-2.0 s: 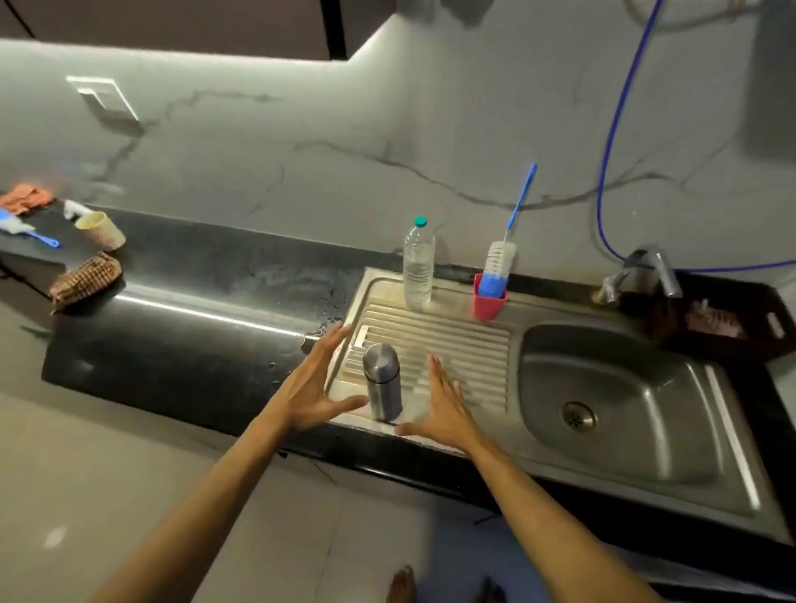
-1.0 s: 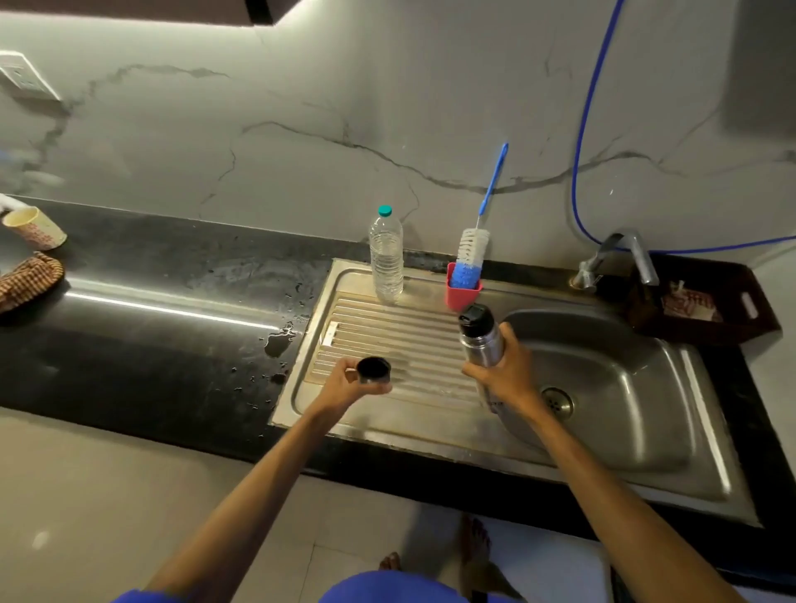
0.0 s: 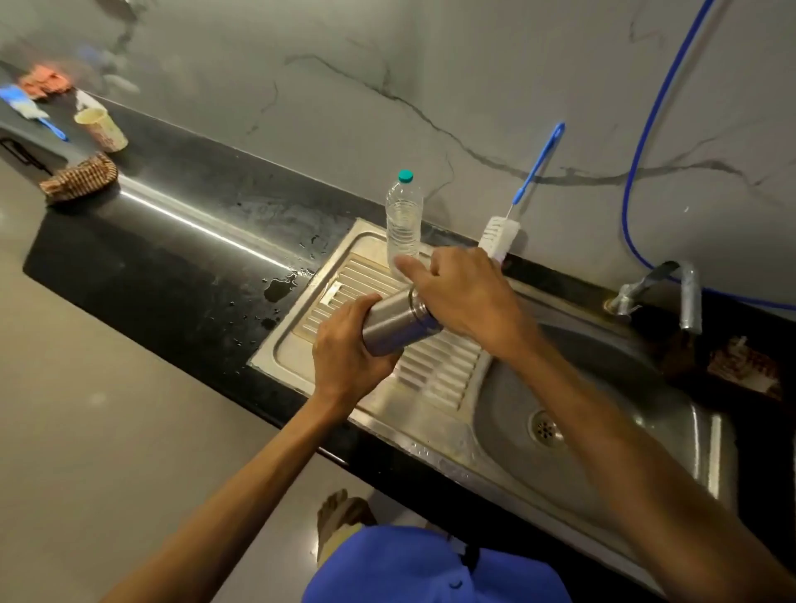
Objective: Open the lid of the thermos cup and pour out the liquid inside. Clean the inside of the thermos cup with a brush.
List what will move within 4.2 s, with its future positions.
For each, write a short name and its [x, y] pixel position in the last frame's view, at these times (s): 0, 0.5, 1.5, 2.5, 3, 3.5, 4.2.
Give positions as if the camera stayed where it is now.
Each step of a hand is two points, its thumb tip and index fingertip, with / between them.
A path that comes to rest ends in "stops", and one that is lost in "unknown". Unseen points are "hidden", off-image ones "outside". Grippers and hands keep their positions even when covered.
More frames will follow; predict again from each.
stainless steel thermos body: [388, 326] [256, 256] [446, 245] [485, 333] [362, 314] [327, 265] [367, 278]
black thermos stopper: [439, 278] [371, 212] [383, 343] stops
blue and white bottle brush: [500, 236] [500, 236] [500, 236] [500, 236] [495, 238] [505, 248] [509, 251]
left hand: [403, 343]/[377, 299] [281, 283]/[250, 258] [412, 248]/[449, 223] [468, 359]/[483, 314] [383, 348]/[365, 312] [342, 292]/[334, 262] [378, 307]/[369, 276]
right hand: [402, 254]/[428, 260] [347, 200]/[348, 192] [585, 404]/[584, 408] [633, 433]/[629, 432] [515, 196]/[500, 192] [536, 191]/[526, 190] [536, 212]/[543, 203]

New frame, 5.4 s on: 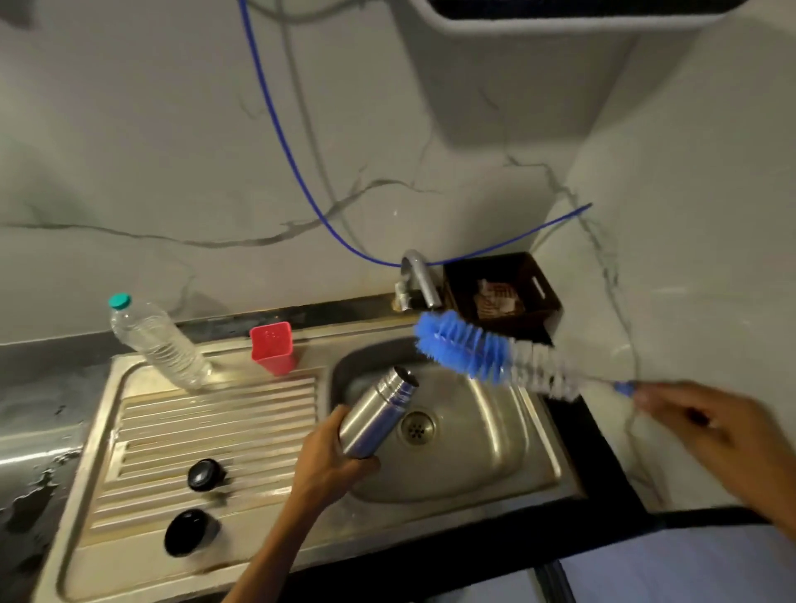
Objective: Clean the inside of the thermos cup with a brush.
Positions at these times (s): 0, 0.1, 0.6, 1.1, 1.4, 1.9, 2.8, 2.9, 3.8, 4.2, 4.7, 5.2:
stainless steel thermos body: [367, 423] [390, 409] [386, 377] [369, 384] [371, 398] [388, 383] [404, 400] [396, 402] [377, 387] [369, 400] [356, 390] [339, 396]
blue and white bottle brush: [541, 369] [567, 361] [542, 322] [541, 347] [526, 374] [477, 402] [491, 436] [483, 416] [464, 416] [443, 401] [438, 368] [422, 390]
left hand: [378, 470]/[361, 428] [402, 456]/[386, 414] [398, 415]/[384, 359] [369, 415]/[368, 360] [363, 426]/[380, 370] [386, 411]/[394, 356] [386, 426]/[409, 372] [389, 432]/[403, 377] [360, 421]/[379, 362] [364, 434]/[369, 373] [356, 420]/[353, 359] [343, 423]/[346, 363]
right hand: [652, 413]/[634, 397] [715, 382]/[685, 368] [694, 316]/[674, 309] [695, 323]/[659, 303] [678, 340]/[631, 324] [554, 412]/[570, 455] [519, 417]/[534, 457] [521, 417]/[522, 425] [485, 393]/[513, 423] [495, 400]/[493, 395] [471, 371]/[492, 362] [488, 399]/[507, 393]

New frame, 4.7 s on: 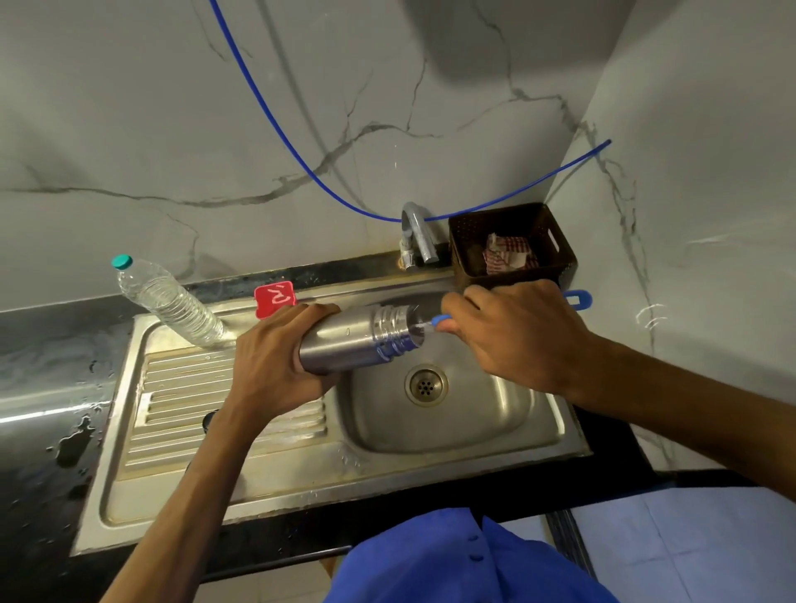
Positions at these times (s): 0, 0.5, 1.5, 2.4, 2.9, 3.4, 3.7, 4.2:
stainless steel thermos body: [338, 343] [321, 349] [309, 372] [119, 385] [34, 421] [6, 433] outside [18, 409]
blue and white bottle brush: [430, 323] [411, 345] [392, 355] [218, 335] [285, 266] [245, 273] [260, 285] [256, 285]
left hand: [338, 373]/[335, 313] [325, 375]/[327, 317] [302, 406]/[308, 342] [118, 422]/[133, 359] [26, 460]/[38, 398] [15, 475]/[8, 413] [11, 471]/outside [27, 452]/[17, 395]
right hand: [447, 323]/[472, 314] [463, 351]/[484, 345] [403, 359]/[423, 354] [267, 318]/[302, 312] [317, 253]/[337, 244] [271, 257]/[293, 254] [317, 276]/[310, 272] [290, 262]/[301, 265]

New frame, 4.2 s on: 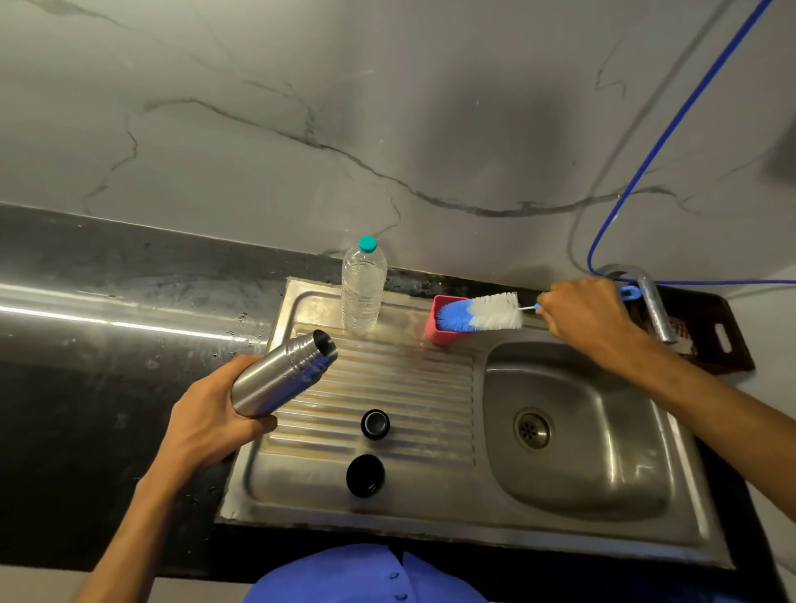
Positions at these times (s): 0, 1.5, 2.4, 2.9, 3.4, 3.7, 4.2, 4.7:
stainless steel thermos body: [271, 382] [298, 411] [350, 405] [516, 388] [617, 388] [628, 408] [637, 415] [619, 394]
blue and white bottle brush: [495, 312] [490, 314] [568, 323] outside outside outside outside outside
left hand: [274, 431]/[273, 367] [302, 465]/[300, 393] [355, 462]/[349, 402] [522, 439]/[514, 380] [624, 436]/[616, 377] [633, 446]/[630, 389] [634, 450]/[652, 394] [627, 437]/[621, 378]
right hand: [552, 307]/[563, 313] [538, 304]/[540, 301] [624, 323]/[630, 322] outside outside outside outside outside

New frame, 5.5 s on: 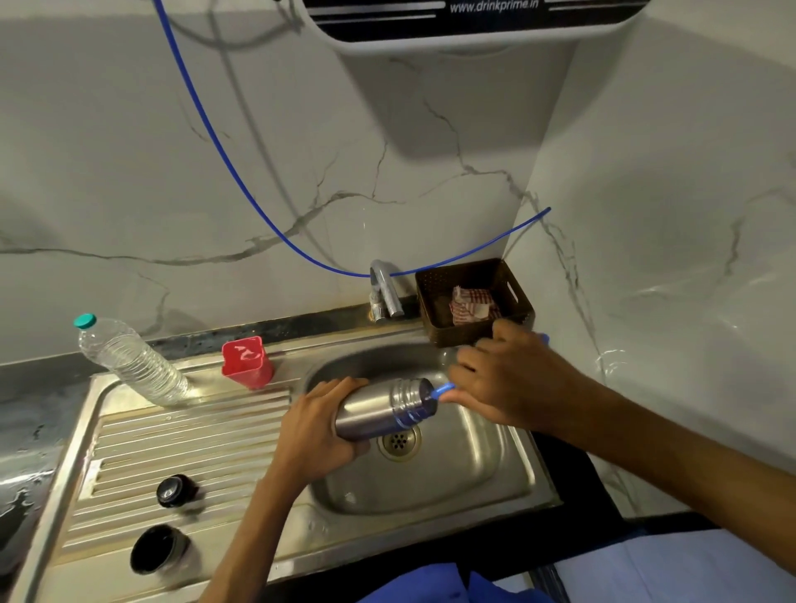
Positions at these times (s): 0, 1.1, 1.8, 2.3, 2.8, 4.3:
stainless steel thermos body: [366, 413] [367, 429] [359, 416] [308, 405] [322, 405] [286, 444]
blue and white bottle brush: [440, 392] [434, 399] [435, 377] [399, 377] [417, 394] [381, 450]
left hand: [368, 449]/[368, 388] [366, 468]/[364, 406] [353, 459]/[356, 394] [307, 444]/[310, 382] [310, 442]/[327, 383] [299, 473]/[302, 418]
right hand: [454, 397]/[472, 376] [447, 401]/[450, 384] [445, 381]/[451, 365] [449, 365]/[463, 365] [426, 399]/[432, 384] [415, 455]/[435, 460]

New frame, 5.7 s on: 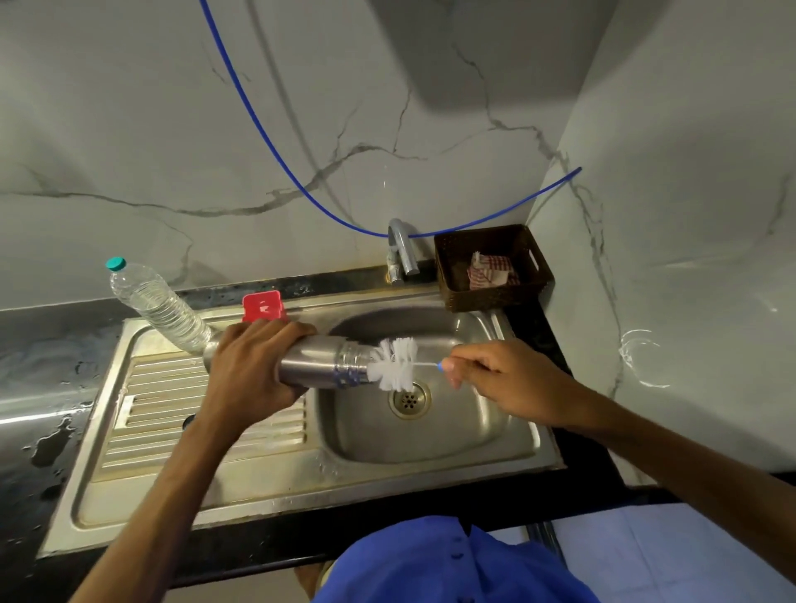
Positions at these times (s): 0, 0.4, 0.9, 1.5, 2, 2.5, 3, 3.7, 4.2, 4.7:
stainless steel thermos body: [296, 359] [302, 347] [339, 360] [319, 364] [347, 358] [324, 362] [294, 378] [303, 382] [252, 362] [149, 395]
blue and white bottle brush: [394, 364] [405, 351] [415, 361] [394, 373] [431, 364] [417, 376] [417, 386] [435, 379] [466, 325] [374, 304]
left hand: [304, 388]/[310, 334] [316, 375]/[324, 322] [343, 391]/[352, 337] [313, 393]/[329, 343] [346, 387]/[359, 336] [333, 390]/[347, 342] [299, 410]/[311, 353] [311, 412]/[319, 353] [266, 390]/[264, 333] [191, 407]/[148, 397]
right hand: [444, 358]/[457, 387] [468, 345]/[475, 363] [454, 360]/[476, 374] [421, 375]/[436, 388] [419, 365]/[435, 380] [471, 379]/[492, 404] [486, 387]/[501, 404] [517, 375]/[520, 362] [534, 336]/[545, 319] [431, 308]/[428, 291]

